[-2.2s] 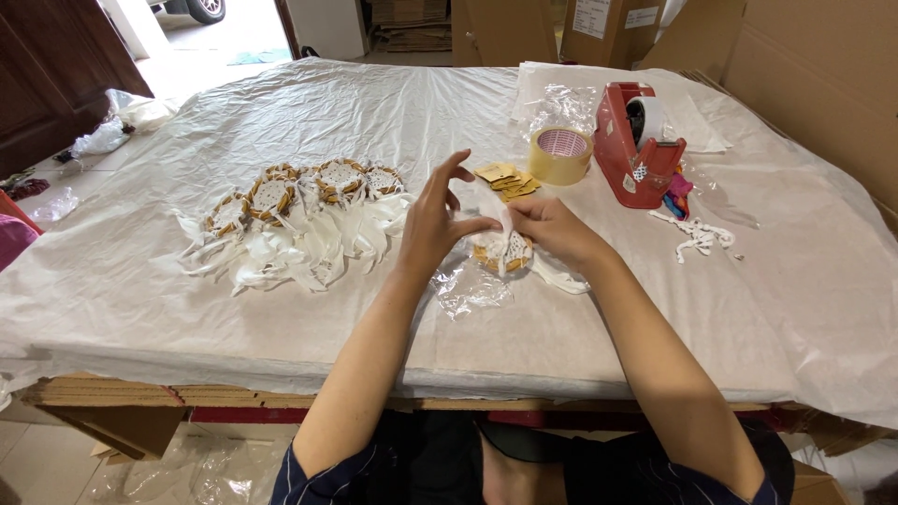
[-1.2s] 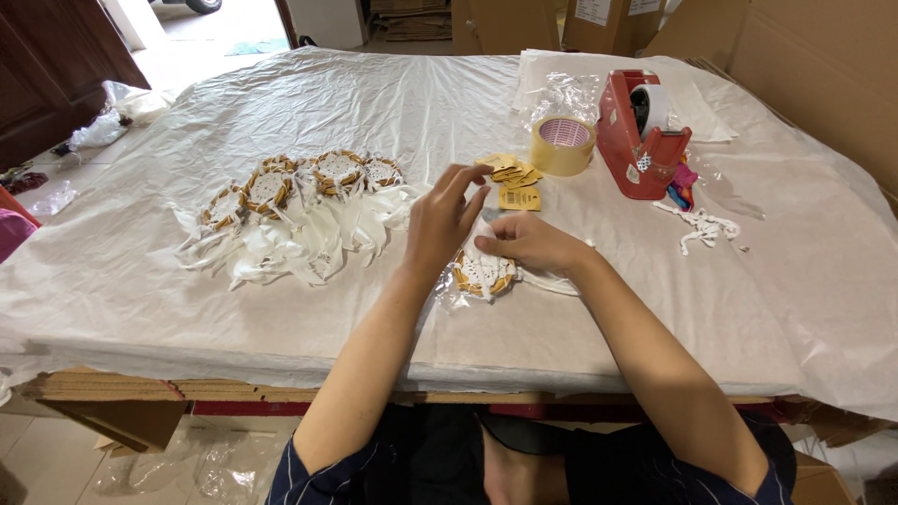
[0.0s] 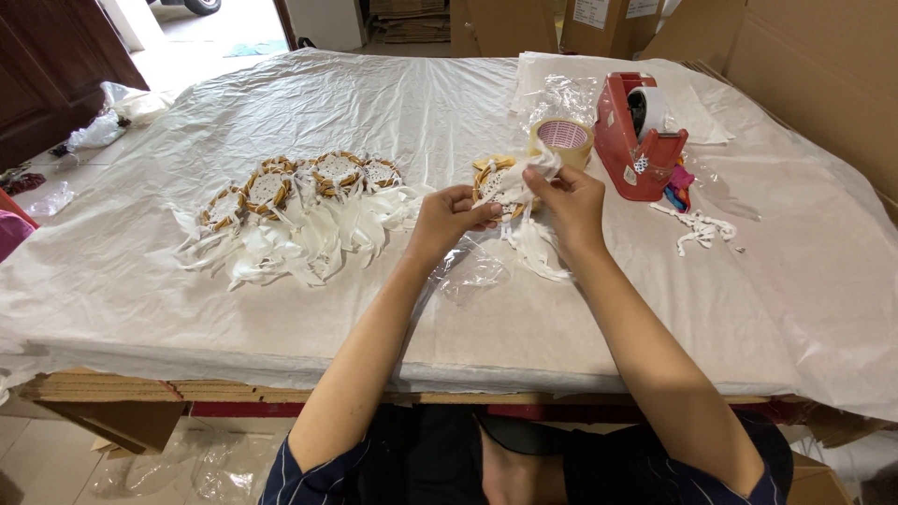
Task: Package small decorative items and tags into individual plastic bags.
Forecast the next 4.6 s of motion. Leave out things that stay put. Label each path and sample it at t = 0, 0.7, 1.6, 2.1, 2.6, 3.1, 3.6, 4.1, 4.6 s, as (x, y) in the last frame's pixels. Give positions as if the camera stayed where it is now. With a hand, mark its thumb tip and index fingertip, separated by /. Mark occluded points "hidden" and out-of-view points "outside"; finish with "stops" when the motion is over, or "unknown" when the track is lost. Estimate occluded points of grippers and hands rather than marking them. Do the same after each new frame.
white feathered dreamcatcher with rattan ring: (502, 189) (498, 187) (503, 193) (491, 185) (463, 157) (467, 154) (441, 142) (445, 149) (455, 157)
left hand: (499, 210)/(489, 199) (499, 217)/(486, 186) (505, 210)/(493, 184) (484, 190)/(475, 182) (454, 164)/(444, 156) (454, 163)/(446, 152) (431, 151)/(421, 143) (439, 155)/(427, 145) (449, 162)/(437, 154)
right hand: (525, 171)/(534, 170) (509, 184)/(519, 178) (505, 189)/(515, 186) (505, 186)/(525, 165) (521, 178)/(530, 162) (480, 226)/(495, 188) (493, 210)/(509, 173) (489, 203)/(477, 183) (509, 182)/(497, 181)

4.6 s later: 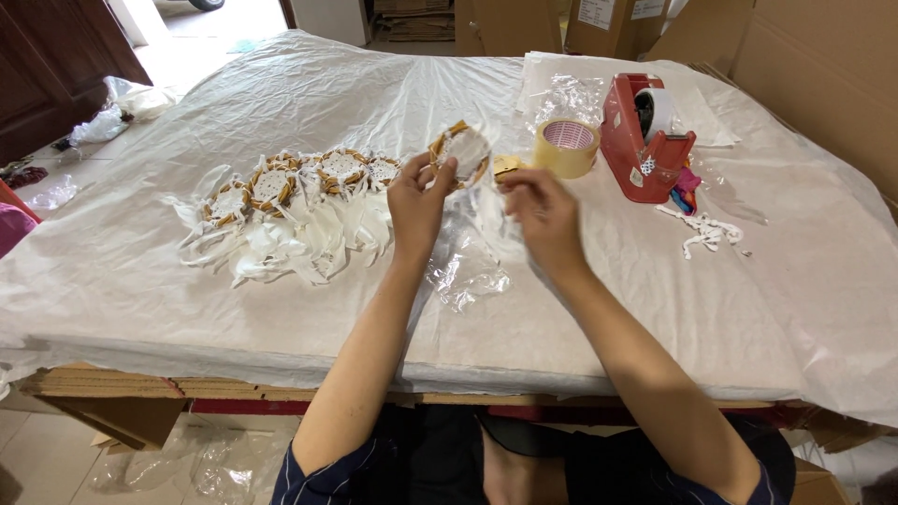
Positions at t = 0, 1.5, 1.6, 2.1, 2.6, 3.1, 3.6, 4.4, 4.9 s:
white feathered dreamcatcher with rattan ring: (460, 156) (470, 180) (471, 180) (472, 176) (477, 176) (521, 221) (528, 236) (475, 163) (475, 157)
small clear plastic bag: (466, 275) hidden hidden hidden hidden (573, 203) (557, 246) (484, 134) (490, 124)
left hand: (455, 160)/(442, 153) (462, 181)/(458, 179) (464, 181)/(458, 176) (465, 178)/(460, 176) (468, 179)/(458, 170) (508, 217)/(508, 208) (519, 232)/(517, 221) (466, 166)/(453, 158) (465, 162)/(454, 152)
right hand: (515, 182)/(503, 180) (487, 503)/(475, 466) (510, 502)/(498, 467) outside outside (580, 182)/(605, 178) (530, 168)/(537, 186) (498, 214)/(496, 207) (485, 212)/(483, 206)

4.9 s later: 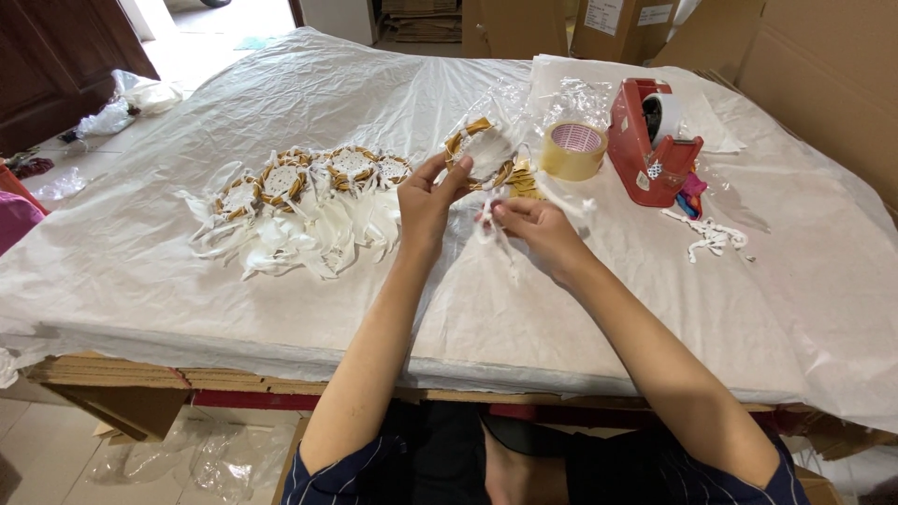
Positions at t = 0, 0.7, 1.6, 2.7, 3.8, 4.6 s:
white feathered dreamcatcher with rattan ring: (480, 156) (458, 145) (459, 143) (450, 150) (453, 168) (468, 162)
small clear plastic bag: (495, 122) (470, 110) (469, 106) (459, 115) (470, 149) (489, 140)
left hand: (470, 160)/(459, 150) (448, 151)/(439, 145) (448, 152)/(438, 146) (440, 156)/(428, 152) (448, 167)/(433, 162) (465, 164)/(448, 155)
right hand: (488, 210)/(486, 204) (495, 214)/(501, 206) (479, 242)/(486, 217) (495, 229)/(482, 208) (493, 231)/(472, 227) (488, 211)/(489, 211)

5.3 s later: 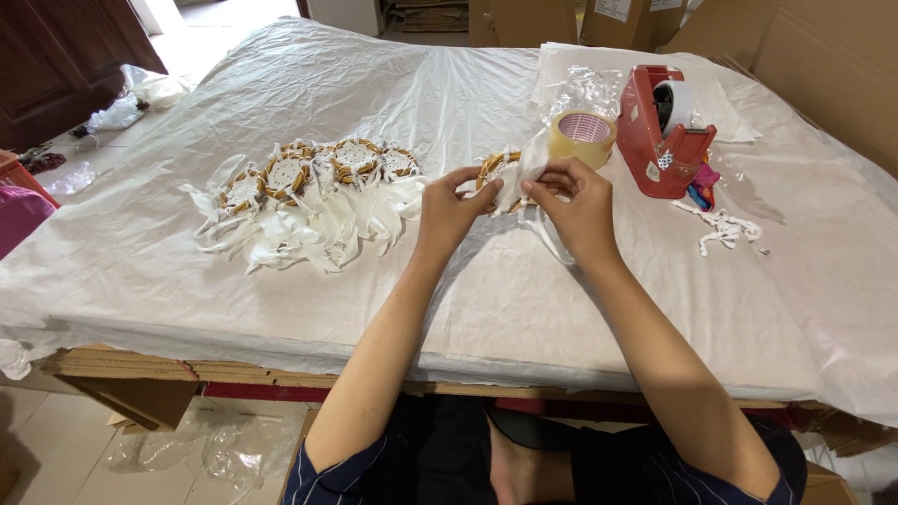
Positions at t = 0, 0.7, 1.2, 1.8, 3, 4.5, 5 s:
white feathered dreamcatcher with rattan ring: (507, 182) (512, 184) (514, 185) (521, 183) (472, 156) (463, 151) (468, 158)
small clear plastic bag: hidden hidden hidden (531, 158) (485, 117) (481, 108) (490, 116)
left hand: (504, 183)/(490, 168) (518, 194)/(503, 176) (523, 191)/(509, 174) (515, 187)/(504, 174) (462, 158)/(450, 150) (453, 154)/(447, 154) (459, 159)/(452, 158)
right hand: (521, 185)/(536, 164) (516, 192)/(536, 162) (512, 191)/(529, 172) (507, 191)/(544, 148) (521, 209)/(523, 199) (519, 215)/(527, 193) (527, 219)/(518, 196)

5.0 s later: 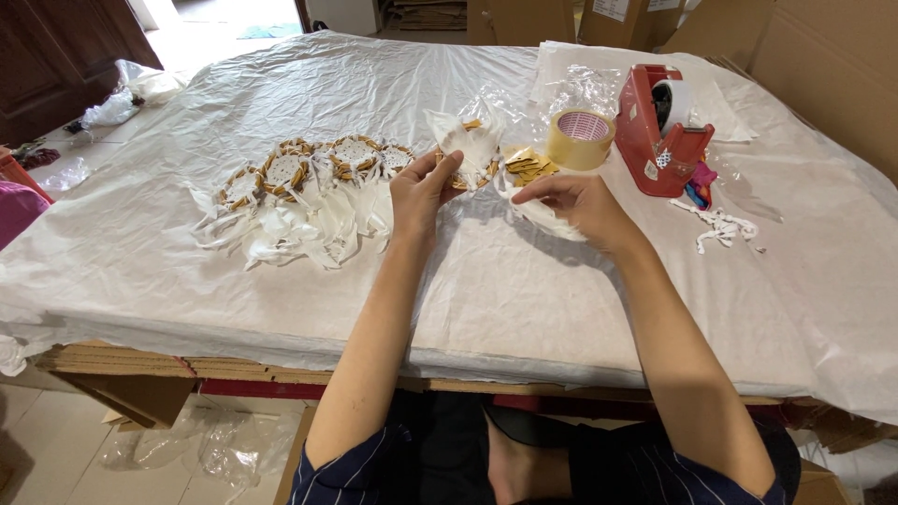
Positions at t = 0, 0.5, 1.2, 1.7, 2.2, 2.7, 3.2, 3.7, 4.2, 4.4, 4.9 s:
white feathered dreamcatcher with rattan ring: (469, 156) (509, 184) (503, 192) (505, 187) (509, 180) (514, 183) (508, 174) (518, 180) (538, 166) (598, 138) (571, 152)
small clear plastic bag: (491, 114) hidden hidden hidden hidden hidden hidden hidden (499, 148) (500, 136) (501, 134)
left hand: (460, 157)/(452, 156) (498, 182)/(485, 169) (499, 195)/(493, 186) (491, 186)/(494, 184) (489, 175)/(495, 178) (491, 174)/(497, 176) (491, 174)/(484, 181) (507, 187)/(497, 188) (484, 162)/(495, 160) (465, 167)/(475, 147) (477, 175)/(445, 122)
right hand: (528, 217)/(519, 194) (525, 206)/(532, 188) (516, 206)/(516, 196) (514, 198)/(516, 190) (518, 195)/(521, 184) (521, 190)/(524, 181) (524, 178)/(537, 157) (515, 197)/(532, 164) (540, 177)/(558, 162) (601, 139)/(613, 138) (571, 156)/(585, 150)

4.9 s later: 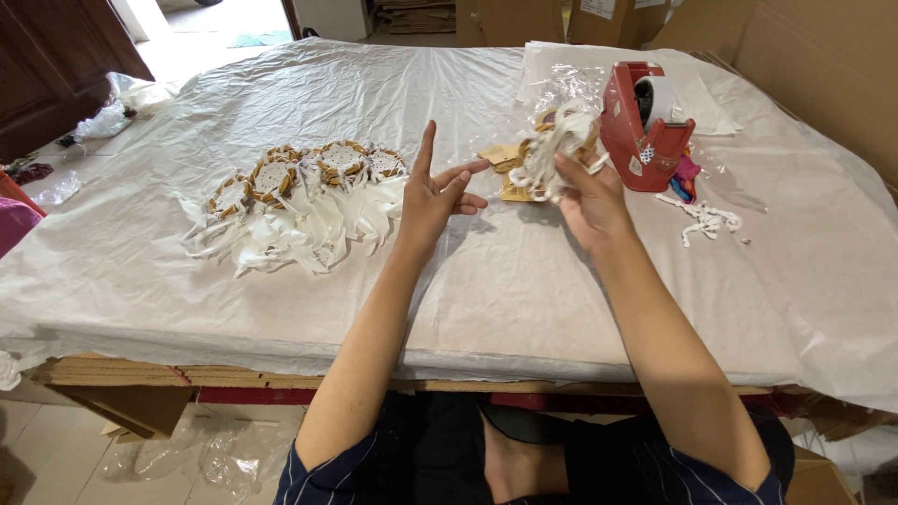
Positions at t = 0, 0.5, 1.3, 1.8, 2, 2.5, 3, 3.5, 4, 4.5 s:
white feathered dreamcatcher with rattan ring: (557, 150) (544, 158) (517, 186) (483, 229) (502, 188) (516, 159) (530, 167) (529, 167) (544, 166) (551, 166)
small clear plastic bag: (487, 135) (468, 204) (434, 157) (432, 146) (426, 156) (440, 138) (463, 143) (466, 142) (503, 159) (518, 167)
left hand: (465, 177)/(431, 124) (491, 199)/(479, 176) (442, 183)/(426, 155) (450, 176)/(424, 153) (444, 178)/(429, 161) (454, 166)/(435, 157) (491, 166)/(471, 162) (492, 167)/(474, 161) (509, 173)/(500, 158) (521, 186)/(520, 164)
right hand: (558, 155)/(571, 148) (544, 160)/(558, 145) (517, 187)/(533, 167) (485, 229)/(491, 205) (502, 193)/(516, 172) (514, 159)/(533, 142) (523, 171)/(542, 169) (527, 169)/(547, 158) (541, 163)/(556, 173) (552, 167)/(552, 174)

